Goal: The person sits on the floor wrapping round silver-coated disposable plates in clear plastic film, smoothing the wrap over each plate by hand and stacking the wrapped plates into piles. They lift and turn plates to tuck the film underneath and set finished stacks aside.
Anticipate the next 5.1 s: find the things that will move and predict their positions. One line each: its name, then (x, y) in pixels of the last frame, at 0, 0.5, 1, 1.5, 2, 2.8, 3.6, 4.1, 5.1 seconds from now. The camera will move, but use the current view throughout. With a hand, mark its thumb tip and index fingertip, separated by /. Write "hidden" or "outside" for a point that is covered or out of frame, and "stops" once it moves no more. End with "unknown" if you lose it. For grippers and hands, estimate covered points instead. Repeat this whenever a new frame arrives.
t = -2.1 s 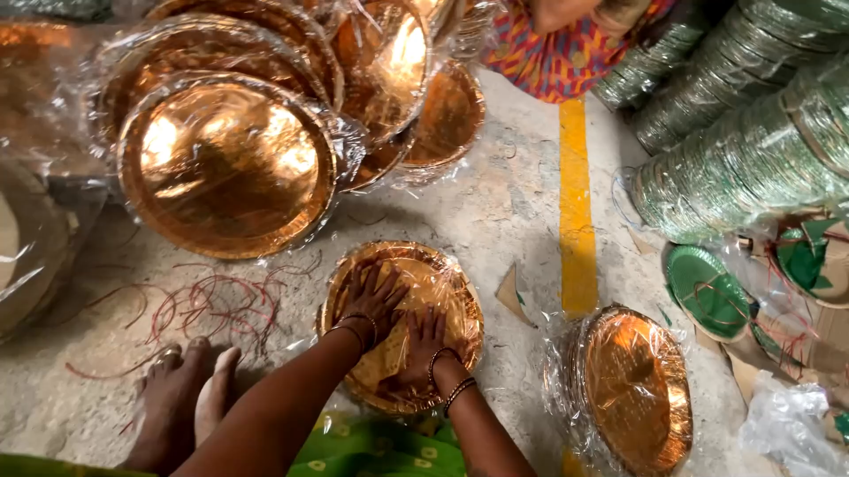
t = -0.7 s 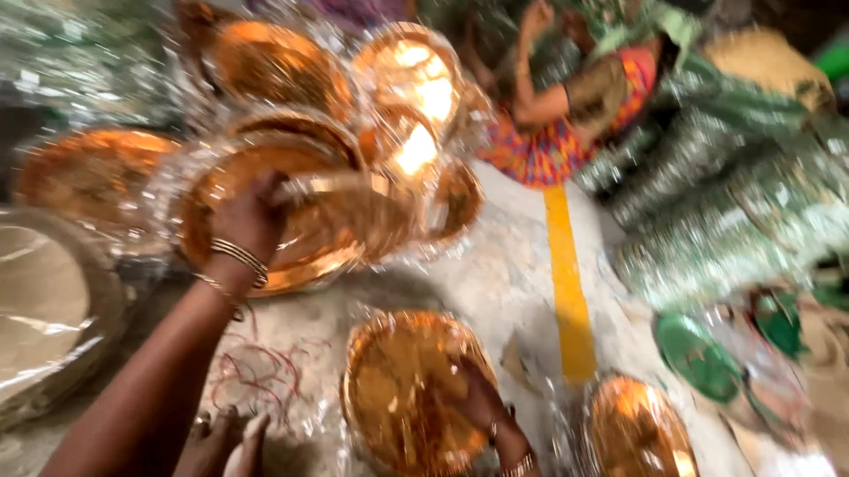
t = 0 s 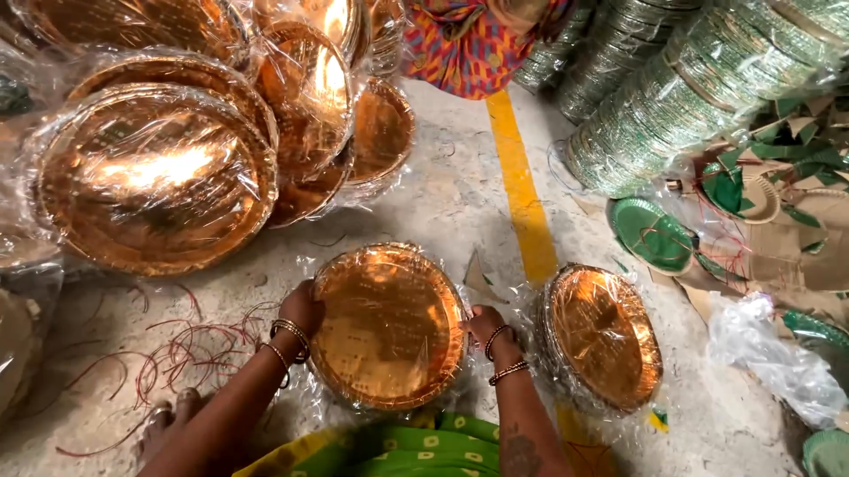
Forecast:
wrapped copper plate: (155, 182) (155, 182) (155, 182) (155, 182) (179, 186) (193, 191) (392, 324) (396, 326) (385, 332)
left hand: (322, 299)/(317, 282) (372, 350)/(376, 276) (355, 375)/(379, 292) (353, 370)/(373, 303) (110, 145)/(87, 114) (108, 185)/(83, 163) (331, 294)/(317, 283) (369, 361)/(380, 286) (362, 377)/(387, 297)
right hand: (459, 322)/(468, 320) (423, 361)/(418, 284) (415, 349)/(397, 291) (416, 371)/(399, 302) (421, 378)/(404, 301) (415, 375)/(399, 302) (459, 344)/(464, 337) (411, 349)/(410, 280) (434, 374)/(403, 305)

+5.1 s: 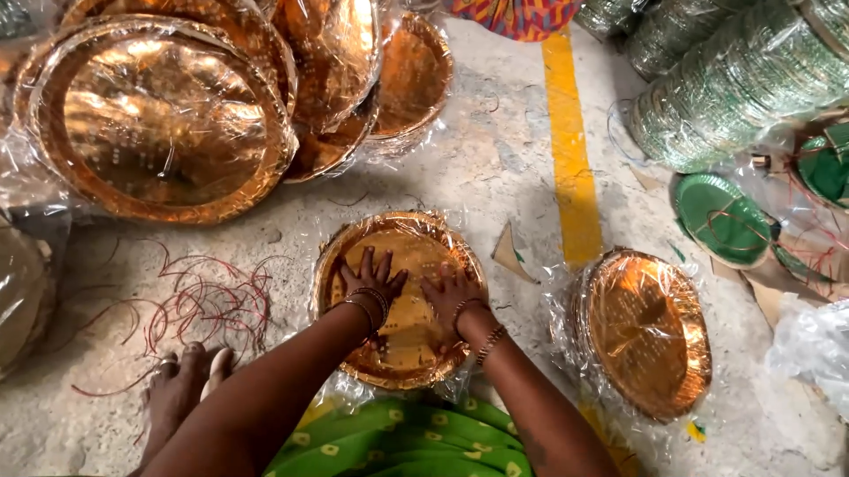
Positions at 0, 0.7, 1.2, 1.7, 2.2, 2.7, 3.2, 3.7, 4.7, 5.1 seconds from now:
wrapped copper plate: (162, 122) (162, 122) (162, 122) (194, 123) (369, 195) (408, 297) (413, 306) stops
left hand: (372, 349)/(406, 267) (347, 338)/(377, 264) (335, 221)/(324, 186) (120, 119)/(107, 106) (251, 162)/(216, 135) (334, 262)/(329, 256) (377, 337)/(401, 254) (362, 347)/(406, 264) (361, 345)/(402, 263) (362, 339)/(400, 261)
right hand: (448, 357)/(422, 278) (443, 350)/(419, 273) (449, 357)/(428, 281) (445, 352)/(428, 279) (472, 274)/(486, 250) (481, 316)/(490, 316) (443, 340)/(440, 265) (442, 317)/(412, 258) (429, 349)/(420, 276) (439, 346)/(425, 278)

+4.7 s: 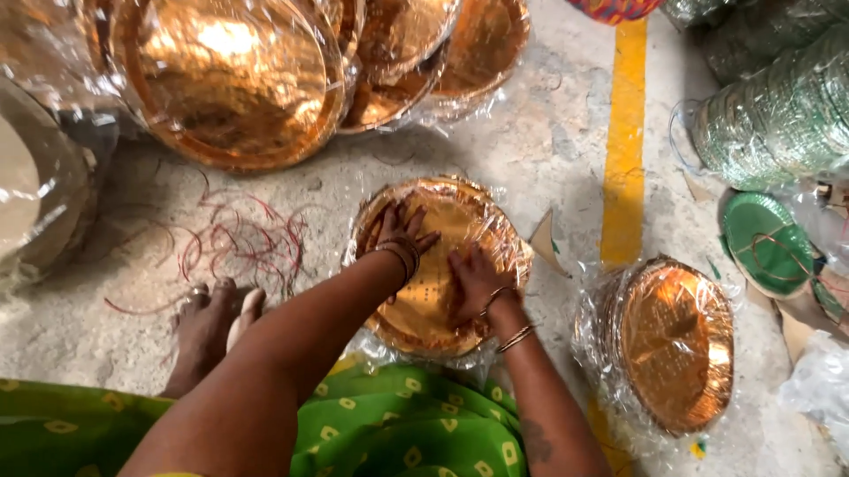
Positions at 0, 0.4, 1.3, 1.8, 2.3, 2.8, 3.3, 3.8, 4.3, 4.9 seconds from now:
wrapped copper plate: (228, 69) (228, 69) (247, 70) (288, 57) (437, 235) (439, 273) (438, 275) (435, 287) stops
left hand: (386, 302)/(440, 230) (388, 297)/(439, 227) (221, 35)/outside (200, 36)/(187, 8) (375, 186)/(374, 170) (377, 221)/(380, 197) (381, 224)/(385, 191) (396, 322)/(434, 239) (395, 321)/(427, 239) (157, 29)/outside
right hand: (453, 320)/(457, 246) (463, 320)/(461, 249) (459, 321)/(473, 253) (452, 317)/(466, 257) (533, 263)/(534, 254) (518, 297)/(523, 295) (520, 298)/(540, 283) (441, 339)/(444, 246) (437, 335)/(435, 245) (443, 337)/(449, 251)

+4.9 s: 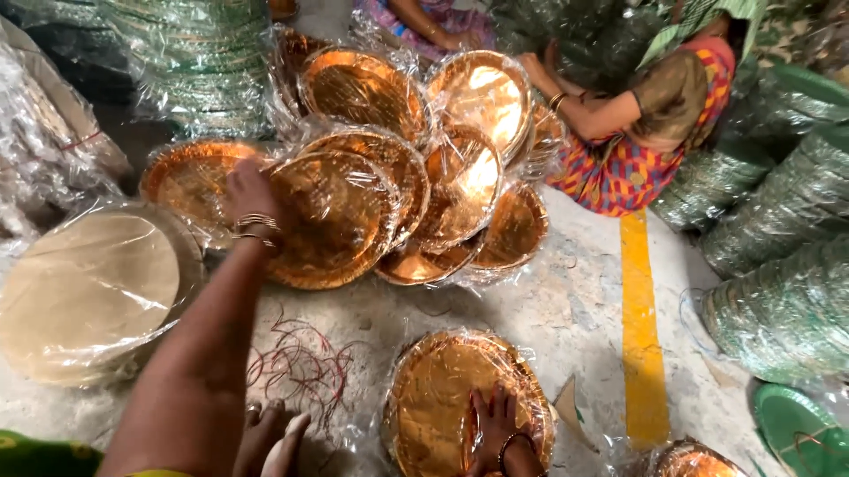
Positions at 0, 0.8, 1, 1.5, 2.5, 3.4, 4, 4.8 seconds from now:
wrapped copper plate: (322, 219) (423, 291) (466, 382) (460, 414) stops
wrapped copper plate: (365, 179) (365, 179) (365, 179) (365, 179) (365, 179) (350, 199) (353, 228) (460, 368)
left hand: (291, 194)/(253, 163) (358, 251)/(352, 233) (409, 325)/(409, 315) (408, 363)/(400, 344) (419, 459)/(470, 384) (327, 179)/(305, 147) (311, 244)/(310, 221) (400, 316)/(400, 304)
right hand: outside/(477, 387) (538, 415)/(544, 391) (564, 429)/(559, 426) (540, 460)/(550, 460) outside/(478, 385) outside/(481, 401) outside/(478, 407) (554, 418)/(552, 405)

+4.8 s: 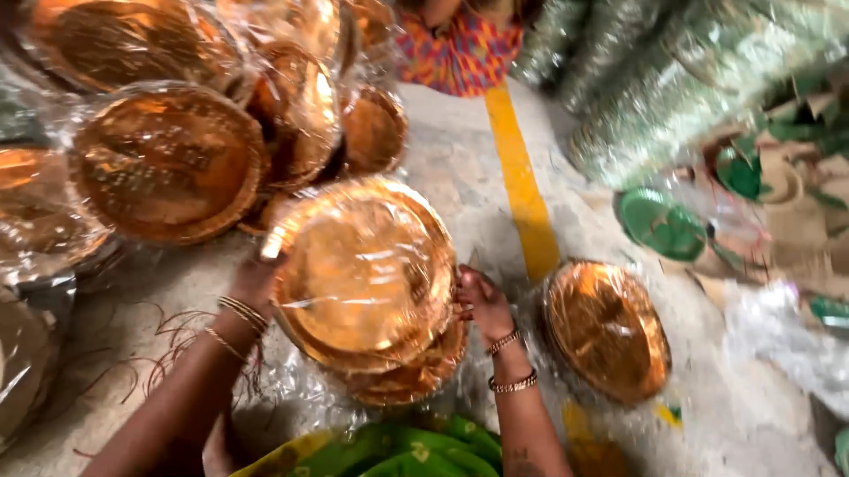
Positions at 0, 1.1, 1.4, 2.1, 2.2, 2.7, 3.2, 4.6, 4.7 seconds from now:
stack of wrapped copper plates: (395, 358) (395, 358) (395, 358) (395, 358) (395, 358) (400, 328) (396, 329) (502, 240) (506, 236)
wrapped copper plate: (363, 274) (387, 312) (389, 315) (389, 315) (389, 315) hidden hidden hidden hidden
left hand: (287, 254)/(283, 243) (369, 360)/(392, 278) (365, 365)/(388, 284) (364, 360)/(393, 284) (375, 344)/(385, 283) (319, 317)/(320, 323) (323, 318)/(322, 323) (446, 223)/(441, 226) (444, 221)/(432, 214)
right hand: (463, 278)/(460, 269) (422, 365)/(401, 286) (419, 369)/(393, 290) (419, 354)/(417, 289) (427, 341)/(459, 288) (458, 327)/(452, 337) (466, 301)/(453, 310) (551, 291)/(535, 287) (538, 293)/(515, 295)

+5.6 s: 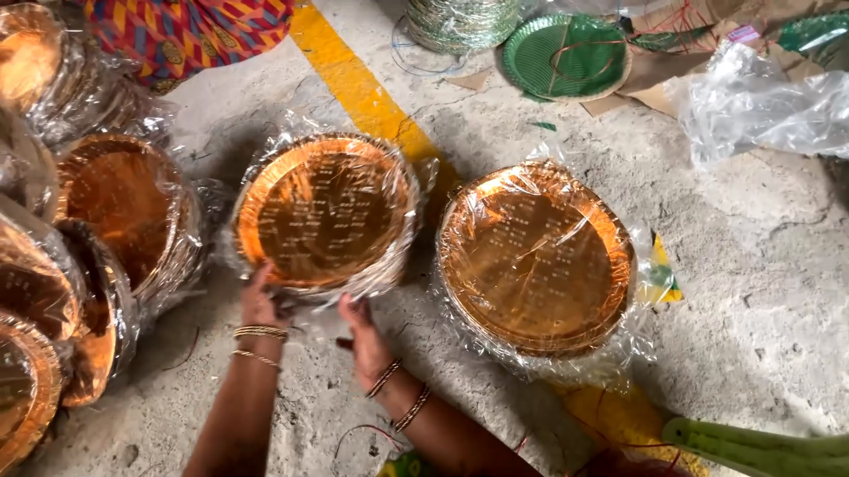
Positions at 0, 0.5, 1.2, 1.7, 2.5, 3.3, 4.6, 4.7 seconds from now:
stack of wrapped copper plates: (325, 215) (366, 213) (379, 208) stops
stack of wrapped copper plates: (122, 216) (122, 216) (122, 216) (100, 223) outside outside outside outside
left hand: (270, 261)/(274, 263) (324, 287)/(292, 299) (175, 323)/(186, 334) (126, 278)/(149, 282) outside outside/(147, 476) outside outside
right hand: (354, 300)/(362, 290) (399, 290)/(391, 282) (240, 476)/(256, 452) (288, 430)/(290, 435) (315, 362)/(335, 391) (339, 383)/(345, 374) outside outside

